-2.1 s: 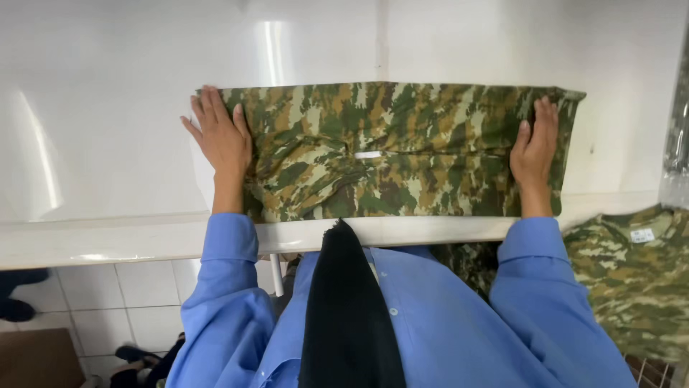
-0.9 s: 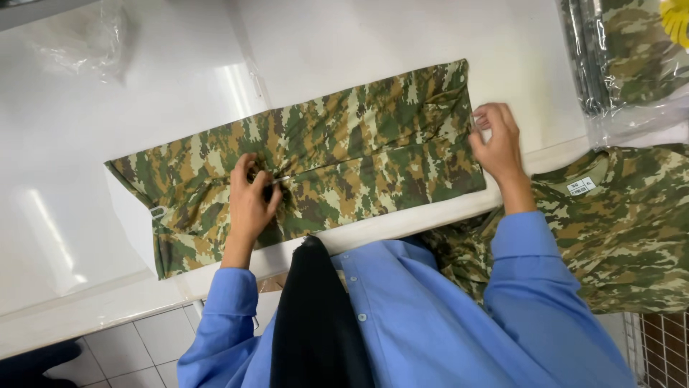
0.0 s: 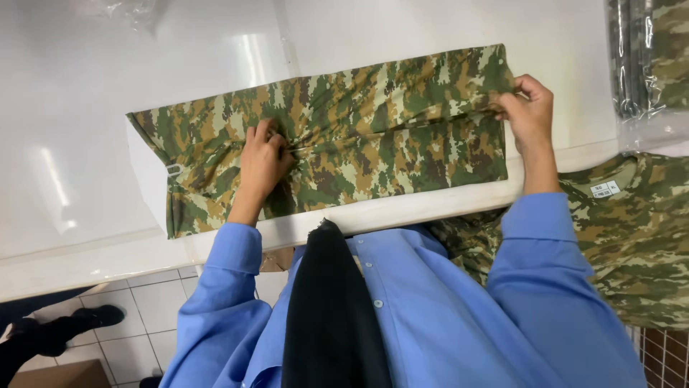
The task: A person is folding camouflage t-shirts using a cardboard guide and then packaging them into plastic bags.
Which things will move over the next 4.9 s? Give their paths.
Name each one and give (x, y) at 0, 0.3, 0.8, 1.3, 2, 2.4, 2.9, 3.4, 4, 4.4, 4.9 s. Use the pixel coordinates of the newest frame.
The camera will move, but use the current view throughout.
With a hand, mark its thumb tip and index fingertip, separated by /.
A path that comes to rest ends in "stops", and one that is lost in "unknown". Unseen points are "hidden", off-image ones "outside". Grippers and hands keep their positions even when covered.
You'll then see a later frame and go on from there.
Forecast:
camouflage t-shirt: (332, 140) (328, 144) (364, 142) (302, 118) (252, 85) (287, 164) (290, 158) (290, 158) (291, 158) (281, 163) (287, 153)
white cardboard guide: (148, 172) (144, 180) (169, 164) hidden hidden hidden hidden hidden hidden (236, 75) (244, 63)
left hand: (283, 159)/(281, 155) (293, 167)/(284, 157) (326, 153)/(327, 151) (287, 261)/(253, 256) (241, 180)/(244, 188) (217, 140)/(220, 148) (201, 102)/(212, 108) (203, 104)/(212, 113) (218, 115)/(213, 97) (201, 120)/(202, 115) (196, 91)/(195, 93)
right hand: (497, 101)/(502, 96) (500, 119)/(518, 111) (542, 121)/(547, 106) (209, 130)/(220, 90) (341, 136)/(351, 138) (327, 76)/(332, 83) (318, 54)/(325, 59) (318, 70)/(324, 72) (319, 82)/(312, 67) (323, 76)/(322, 67) (313, 50)/(316, 49)

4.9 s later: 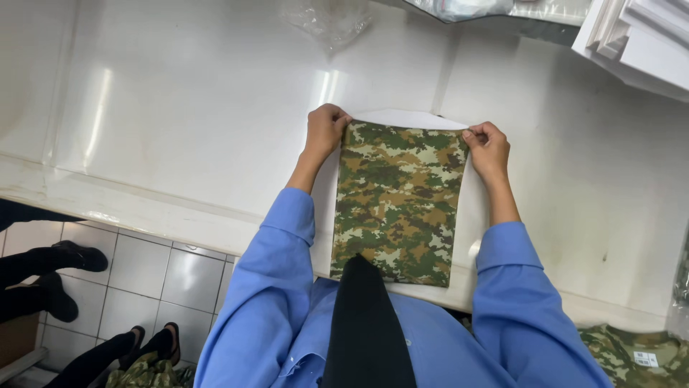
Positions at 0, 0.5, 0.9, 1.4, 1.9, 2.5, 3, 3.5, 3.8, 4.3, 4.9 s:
camouflage t-shirt: (399, 203) (390, 209) (421, 166) (432, 157) (402, 177) (424, 173) (414, 169) (435, 172) (424, 180) stops
white cardboard guide: (407, 119) (390, 122) (353, 130) (402, 244) (395, 268) (426, 256) (415, 251) (434, 250) (412, 258) stops
clear plastic bag with yellow logo: hidden hidden hidden hidden hidden outside outside outside outside (407, 184) (337, 159)
left hand: (356, 121)/(353, 122) (334, 129)/(335, 126) (341, 191)/(328, 172) (375, 216)/(379, 196) (377, 273)/(385, 240) (402, 263)/(419, 237) (387, 243)/(393, 223) (400, 220)/(400, 193) (427, 205)/(429, 188) (369, 159)/(379, 161) (348, 210)/(341, 183)
right hand: (464, 133)/(467, 133) (442, 135)/(448, 122) (389, 93)/(388, 87) (407, 196)/(416, 178) (435, 240)/(447, 215) outside outside outside outside (390, 259)/(396, 269) (430, 195)/(469, 189)

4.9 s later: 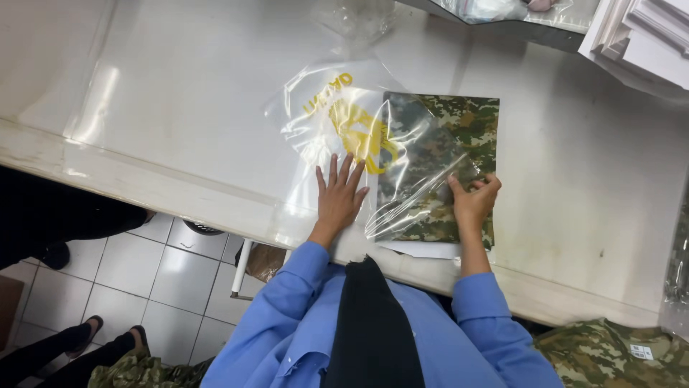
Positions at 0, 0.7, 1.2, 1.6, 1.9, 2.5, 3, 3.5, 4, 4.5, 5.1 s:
camouflage t-shirt: (439, 170) (439, 170) (439, 170) (439, 170) (439, 170) (439, 170) (445, 167) (454, 184) (435, 182) (433, 188) (418, 188)
white cardboard guide: (422, 249) (422, 249) (422, 249) (422, 249) (422, 249) (422, 249) (445, 253) (455, 274) (452, 269) (463, 276) (444, 270)
clear plastic bag with yellow logo: (361, 145) (358, 150) (367, 149) (353, 145) (346, 147) (334, 42) (402, 53) (420, 64) (409, 64) (430, 75) (424, 98)
left hand: (369, 193)/(363, 167) (423, 184)/(423, 181) (443, 177)/(442, 174) (408, 247)/(400, 222) (373, 236)/(354, 214) (358, 142)/(353, 124) (414, 120)/(400, 101) (478, 138)/(486, 117) (494, 106)/(496, 104) (507, 146)/(505, 150) (353, 173)/(358, 178)
right hand: (447, 183)/(483, 180) (431, 196)/(444, 203) (416, 201)/(416, 183) (408, 210)/(401, 195) (430, 194)/(424, 178) (395, 93)/(394, 61) (453, 93)/(454, 63) (505, 152)/(526, 141) (485, 137)/(482, 132) (487, 152)/(488, 149) (477, 177)/(479, 177)

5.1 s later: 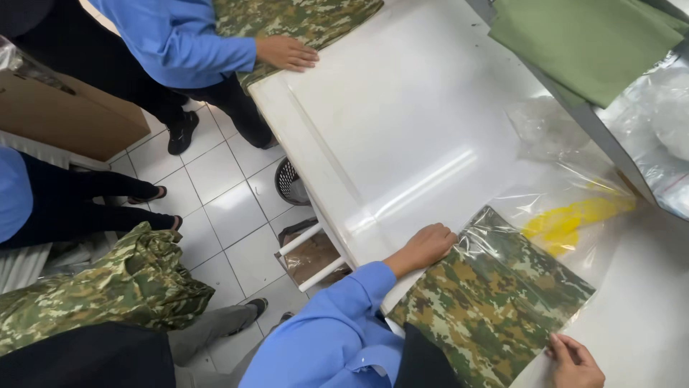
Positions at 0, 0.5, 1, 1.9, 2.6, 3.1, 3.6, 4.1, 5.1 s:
camouflage t-shirt: (490, 300) (483, 294) (486, 242) (414, 219) (452, 217) (478, 209) (429, 226) (435, 225) (458, 211)
white cardboard guide: outside (442, 376) (483, 331) hidden (422, 291) (483, 284) (481, 291) (483, 284) hidden
clear plastic bag with yellow logo: (554, 232) (497, 275) (486, 231) (410, 210) (451, 216) (477, 217) (442, 238) (447, 230) (464, 221)
left hand: (445, 243)/(446, 251) (385, 307)/(381, 304) (419, 317)/(423, 320) (516, 303)/(512, 306) (492, 344)/(514, 323) (453, 319)/(477, 314) (451, 321)/(469, 297) (437, 267)/(434, 242) (451, 251)/(466, 223)
right hand: (555, 336)/(556, 338) outside (494, 325)/(498, 320) (449, 309)/(457, 307) (463, 308)/(467, 302) (477, 298)/(489, 291) (483, 328)/(483, 321) (544, 252)/(548, 254) (500, 307)/(502, 308)

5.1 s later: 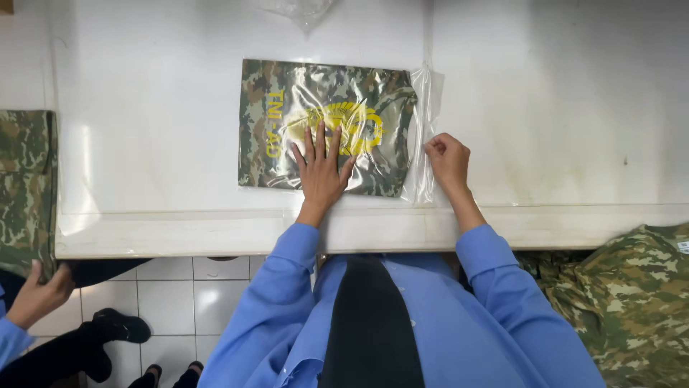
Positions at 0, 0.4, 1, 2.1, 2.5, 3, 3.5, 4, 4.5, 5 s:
camouflage t-shirt: (325, 129) (330, 139) (333, 134) (352, 148) (352, 145) (350, 150) (357, 150) (396, 166) outside outside
clear plastic bag with yellow logo: (338, 129) (342, 139) (344, 135) (362, 150) (362, 147) (364, 150) (367, 151) (401, 168) outside outside
left hand: (356, 162)/(340, 132) (360, 170)/(343, 141) (340, 156)/(327, 128) (356, 167)/(347, 138) (357, 167)/(345, 138) (354, 170)/(342, 141) (399, 194)/(397, 160) (427, 214)/(436, 178) (556, 207)/(583, 174) (552, 194)/(566, 158)
right hand: (428, 152)/(429, 151) (419, 143)/(420, 133) (444, 142)/(449, 137) (424, 161)/(441, 158) (415, 159)/(427, 160) (439, 158)/(445, 163) (462, 129)/(478, 136) (453, 176)/(460, 168) outside outside

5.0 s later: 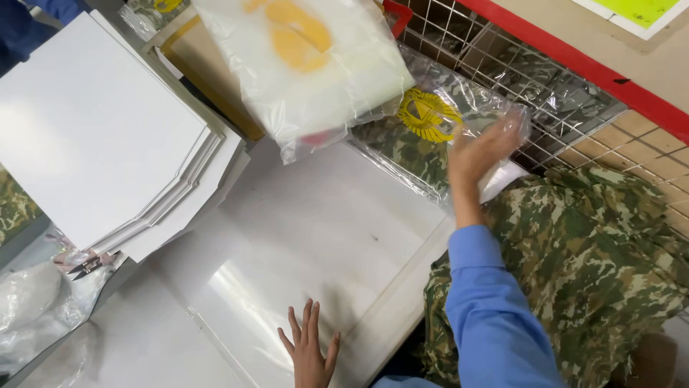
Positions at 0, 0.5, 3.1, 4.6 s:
camouflage t-shirt: (431, 129) (438, 127) outside outside
clear plastic bag with yellow logo: (436, 124) (444, 127) outside outside
camouflage t-shirt: (581, 275) (581, 275) (286, 293) (243, 273)
left hand: (340, 338)/(319, 309) (344, 352)/(320, 323) unknown
right hand: (455, 132)/(497, 119) (383, 126)/(397, 112) outside (418, 197)/(423, 194)

